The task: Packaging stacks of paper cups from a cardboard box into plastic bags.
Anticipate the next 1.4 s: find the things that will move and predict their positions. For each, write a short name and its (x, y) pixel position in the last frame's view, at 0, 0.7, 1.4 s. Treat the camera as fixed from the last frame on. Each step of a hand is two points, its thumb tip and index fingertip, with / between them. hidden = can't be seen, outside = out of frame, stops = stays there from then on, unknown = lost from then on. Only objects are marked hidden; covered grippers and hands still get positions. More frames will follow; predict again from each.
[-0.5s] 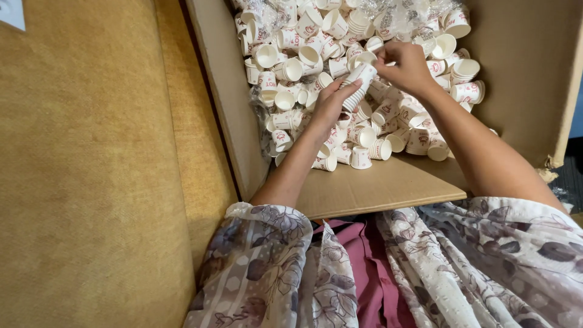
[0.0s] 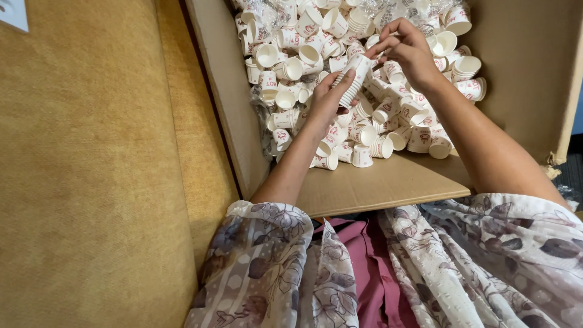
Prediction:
white paper cup with red print: (361, 65) (368, 53) hidden
left hand: (351, 72)/(350, 74) (350, 72)/(362, 60) (344, 62)/(353, 61)
right hand: (387, 56)/(381, 45) (368, 118)/(359, 106) (376, 57)/(383, 47)

